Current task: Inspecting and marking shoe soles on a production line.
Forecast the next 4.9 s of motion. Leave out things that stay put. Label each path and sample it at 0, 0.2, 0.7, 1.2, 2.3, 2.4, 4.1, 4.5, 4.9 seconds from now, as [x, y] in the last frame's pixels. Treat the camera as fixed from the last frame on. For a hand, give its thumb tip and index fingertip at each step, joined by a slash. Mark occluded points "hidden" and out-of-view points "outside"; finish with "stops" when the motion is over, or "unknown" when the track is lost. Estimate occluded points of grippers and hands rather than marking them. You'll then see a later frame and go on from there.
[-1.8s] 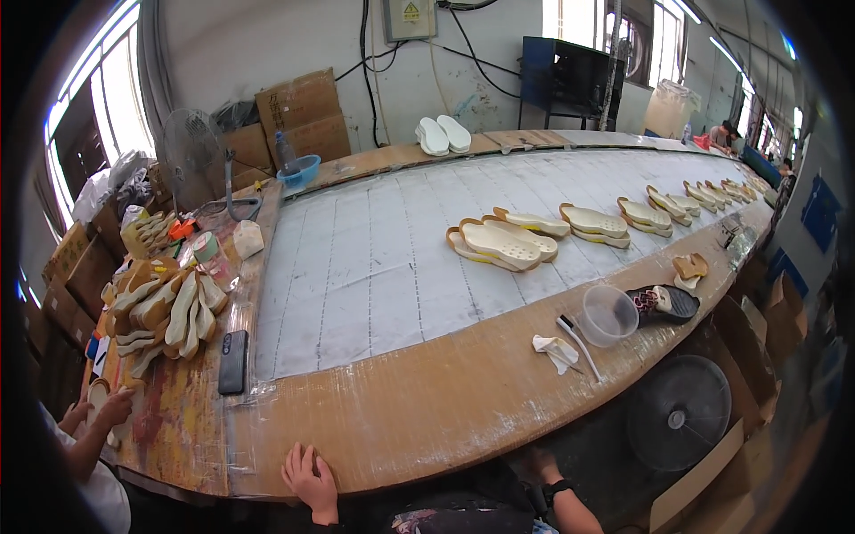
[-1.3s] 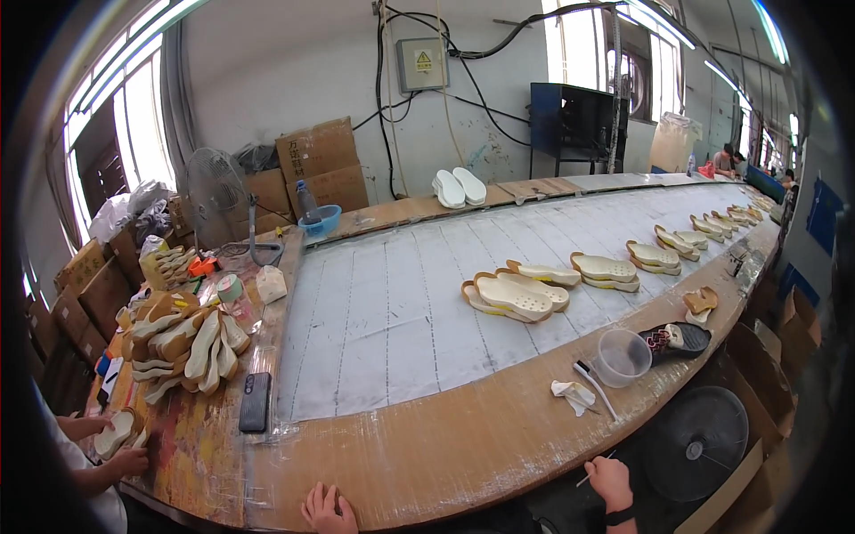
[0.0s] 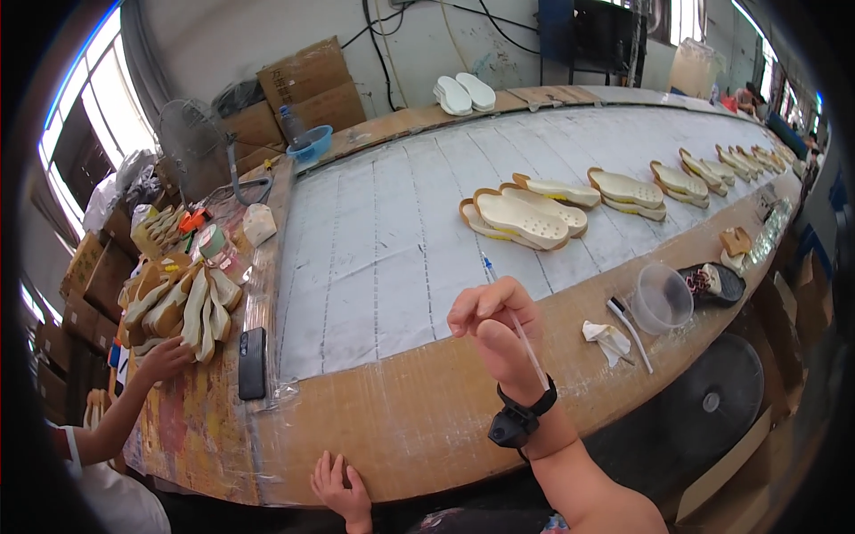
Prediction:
thin pen refill with blue tip: [514, 320] [539, 318] [549, 308] [549, 306] [562, 277] [563, 277] [596, 265] hidden hidden
pair of cream and tan shoe soles: [514, 220] [514, 220] [514, 220] [514, 220] [514, 220] [514, 220] [514, 220] [514, 220] [448, 237]
left hand: [350, 470]/[341, 460] [350, 473]/[340, 463] [350, 472]/[338, 461] [351, 473]/[340, 462] [356, 470]/[344, 460] [357, 470]/[345, 459] [364, 477]/[353, 466] stops
right hand: [479, 325]/[484, 316] [498, 328]/[501, 313] [512, 314]/[507, 307] [513, 311]/[513, 304] [592, 288]/[593, 285] [591, 288]/[593, 284] [629, 278]/[626, 283] [542, 222]/[551, 220] [507, 227]/[512, 220]

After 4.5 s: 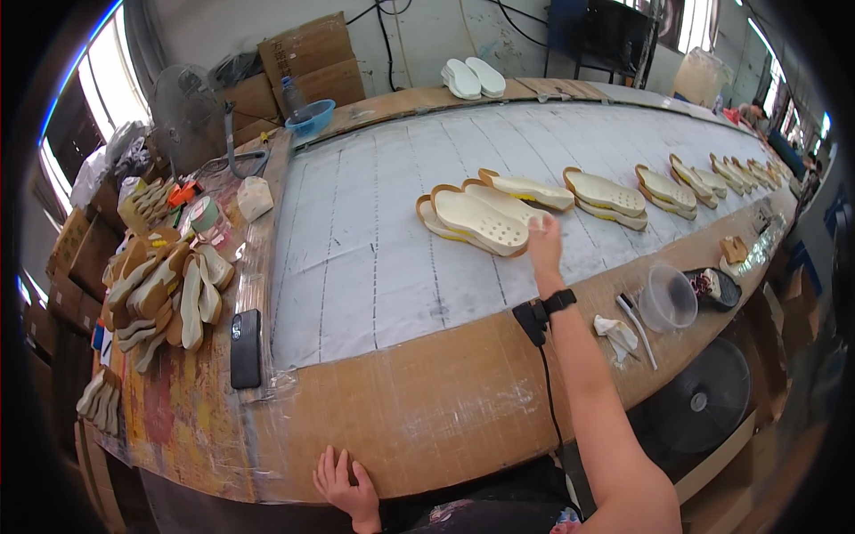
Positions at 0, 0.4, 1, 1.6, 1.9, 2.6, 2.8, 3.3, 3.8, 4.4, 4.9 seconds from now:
thin pen refill with blue tip: hidden hidden hidden [507, 451] [487, 445] [469, 440] hidden hidden hidden hidden [533, 444]
pair of cream and tan shoe soles: [473, 220] [451, 227] [368, 322] [371, 431] [347, 417] [361, 419] [356, 434] [368, 426] [374, 419] [345, 449] [345, 449]
cream and tan shoe sole: [526, 190] [526, 190] [526, 190] [526, 190] [526, 190] [526, 190] [526, 190] [490, 190] [478, 207] [418, 343] [424, 381]
cream and tan shoe sole: [508, 207] [508, 207] [508, 207] [508, 207] [508, 207] [508, 207] [508, 207] [508, 207] [508, 207] [370, 386] [385, 414]
left hand: [356, 466]/[346, 457] [354, 472]/[342, 462] [350, 442]/[328, 411] [405, 460]/[324, 428] [367, 439]/[318, 411] [345, 432]/[366, 414] [343, 449]/[327, 431] [358, 445]/[332, 426] [368, 431]/[342, 411] [447, 482]/[381, 435] [458, 496]/[407, 454]
right hand: [535, 219]/[544, 217] [498, 220]/[503, 213] [441, 349]/[421, 341] [464, 458]/[442, 435] [446, 462]/[449, 390] [438, 453]/[418, 422] [511, 241]/[500, 247] [518, 190]/[523, 192] [496, 233]/[498, 222] [500, 438]/[462, 382] [508, 467]/[459, 425]

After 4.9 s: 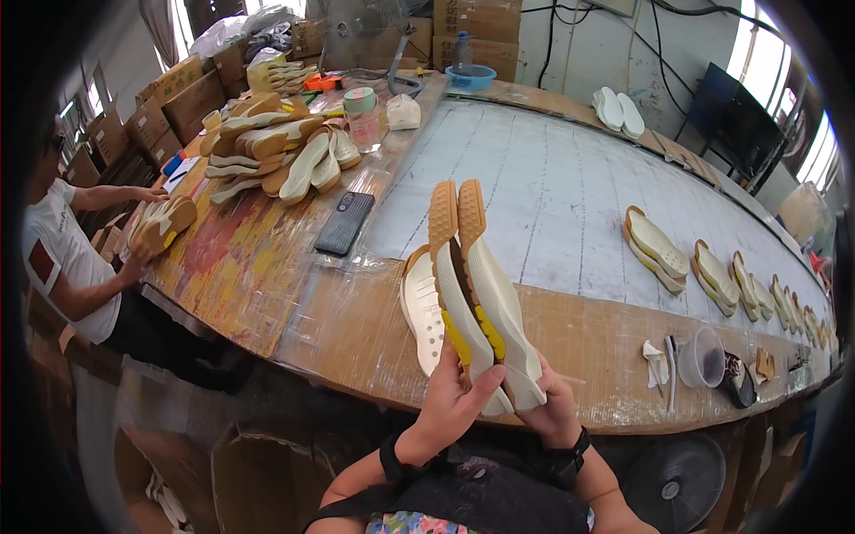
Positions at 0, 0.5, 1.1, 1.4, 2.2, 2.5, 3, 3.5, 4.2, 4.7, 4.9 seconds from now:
thin pen refill with blue tip: [558, 379] [555, 381] [556, 384] [531, 405] [542, 344] [535, 345] hidden hidden hidden hidden hidden
cream and tan shoe sole: [498, 296] [501, 300] [447, 307] [415, 336] [459, 332] [464, 333] [468, 319] [438, 319] [439, 325] [458, 308] [458, 308]
cream and tan shoe sole: [462, 300] [466, 304] [488, 303] [446, 311] [495, 319] [500, 316] [494, 325] [460, 329] [456, 333] [467, 333] [467, 333]
pair of cream and tan shoe soles: [656, 250] [656, 250] [656, 250] [656, 250] [656, 250] [656, 250] [656, 250] [656, 250] [630, 240] [568, 237] [558, 278]
left hand: [500, 373]/[476, 325] [501, 375]/[463, 317] [442, 352]/[447, 320] [395, 336]/[431, 314] [429, 346]/[451, 341] [420, 340]/[447, 335] [451, 315]/[474, 317] [423, 326]/[429, 323] [414, 356]/[392, 317] [470, 309]/[451, 253] [501, 311]/[479, 248]
right hand: [533, 386]/[509, 341] [529, 368]/[504, 346] [517, 377]/[550, 321] [474, 443]/[523, 345] [509, 326]/[506, 291] [503, 328]/[508, 285] [526, 282]/[517, 270] [680, 272]/[682, 274] [651, 258]/[650, 262] [590, 310]/[565, 297] [571, 377]/[557, 352]

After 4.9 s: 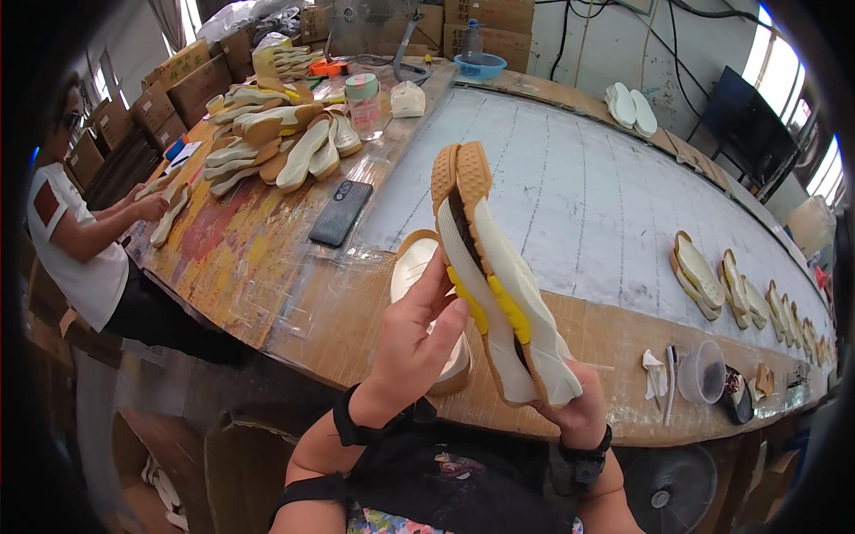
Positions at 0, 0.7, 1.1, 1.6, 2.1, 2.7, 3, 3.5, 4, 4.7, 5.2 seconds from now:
thin pen refill with blue tip: hidden [568, 391] [575, 395] [552, 392] [535, 408] [452, 369] [437, 345] hidden hidden hidden [702, 311]
pair of cream and tan shoe soles: [448, 344] hidden hidden hidden hidden [419, 330] [415, 327] [434, 341] [298, 128] [303, 149] [303, 149]
cream and tan shoe sole: [422, 300] [422, 300] [422, 300] hidden hidden [390, 322] [357, 327] [395, 338] [278, 101] [276, 125] [276, 125]
cream and tan shoe sole: [438, 327] hidden hidden hidden hidden [408, 326] [383, 330] [414, 340] [288, 114] [288, 136] [288, 136]
pair of cream and tan shoe soles: [497, 278] [495, 294] [503, 289] [423, 286] [422, 303] [343, 314] [311, 321] [367, 334] [264, 80] [261, 117] [261, 117]
pair of cream and tan shoe soles: [697, 275] [697, 275] [697, 275] [697, 275] [697, 275] [697, 275] [697, 275] [697, 275] [697, 275] [697, 275] [680, 261]
left hand: [464, 305]/[447, 241] [516, 363]/[445, 262] [514, 361]/[450, 263] [378, 286]/[422, 256] [392, 278]/[442, 265] [349, 311]/[369, 306] [326, 313]/[349, 306] [329, 298]/[358, 297] [265, 313]/[282, 300] [382, 361]/[385, 356] [377, 362]/[374, 357]
right hand: [539, 375]/[528, 348] [539, 375]/[513, 357] [545, 374]/[520, 351] [448, 441]/[580, 324] [489, 409]/[515, 342] [436, 351]/[440, 329] [410, 337]/[410, 323] [419, 329]/[400, 336] [309, 90]/[296, 98] [643, 259]/[641, 258] [700, 295]/[705, 302]

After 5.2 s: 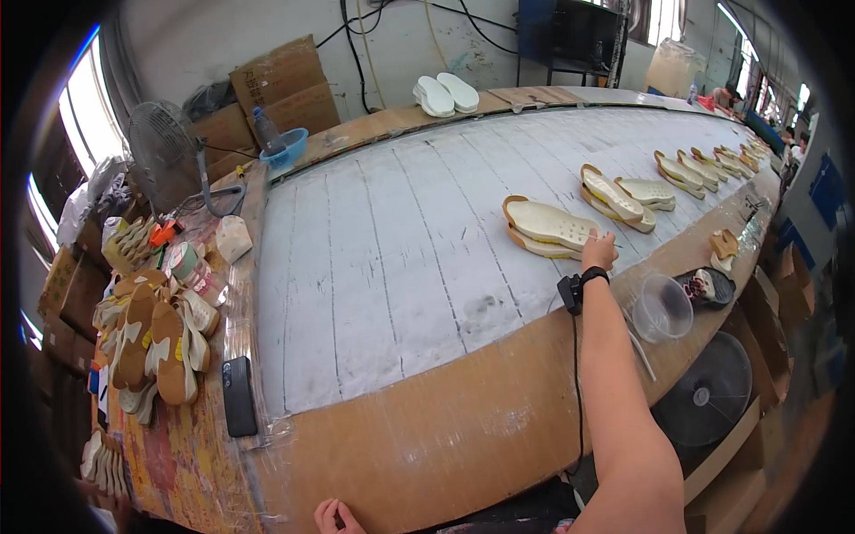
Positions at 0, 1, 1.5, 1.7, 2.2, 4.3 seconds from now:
thin pen refill with blue tip: [609, 243] [563, 367] [486, 494] [485, 500] [488, 511] [461, 521]
pair of cream and tan shoe soles: [552, 228] [385, 323] [357, 436] [357, 444] [365, 443] [367, 468]
left hand: [341, 506]/[336, 503] [359, 468]/[324, 438] [362, 504]/[311, 476] [354, 508]/[320, 485] [400, 517]/[325, 480] [365, 505]/[354, 483]
right hand: [596, 231]/[606, 232] [446, 366]/[423, 362] [451, 503]/[418, 478] [446, 512]/[413, 487] [448, 522]/[427, 478] outside/[405, 478]

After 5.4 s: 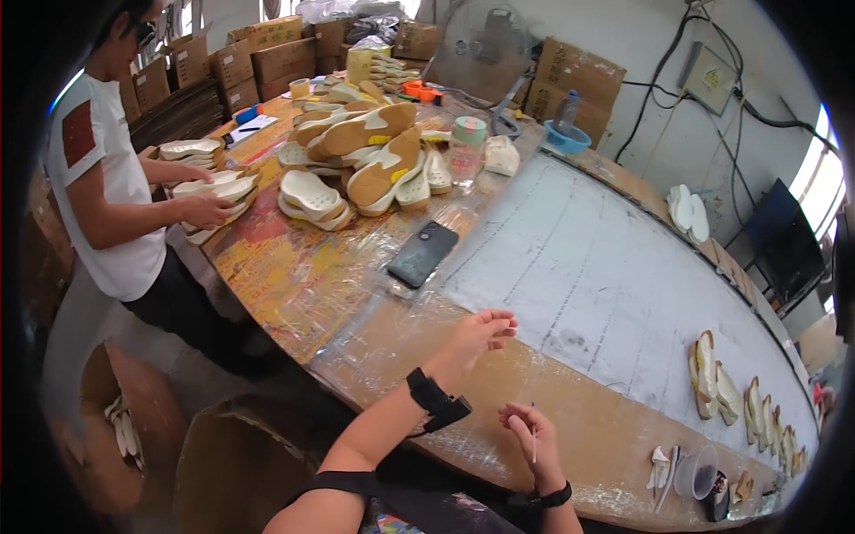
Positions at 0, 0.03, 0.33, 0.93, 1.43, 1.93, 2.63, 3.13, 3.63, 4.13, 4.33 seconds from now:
thin pen refill with blue tip: [534, 434] [543, 430] [601, 396] [593, 394] [590, 388] [595, 382] [599, 385] [599, 390] [600, 393] stops
left hand: [496, 317]/[500, 311] [508, 322]/[512, 317] [512, 352]/[516, 347] [499, 348]/[503, 348] [497, 342]/[502, 343] [496, 343]/[501, 344] [497, 344]/[502, 345] [503, 348]/[507, 349] [502, 345]/[507, 346] [508, 349]/[510, 349] [510, 348]/[514, 348]
right hand: [512, 419]/[508, 405] [521, 414]/[518, 400] [600, 382]/[608, 372] [602, 379]/[600, 380] [603, 375]/[601, 380] [603, 375]/[600, 380] [605, 376]/[602, 382] [608, 379]/[607, 383] [610, 381]/[608, 384] stops

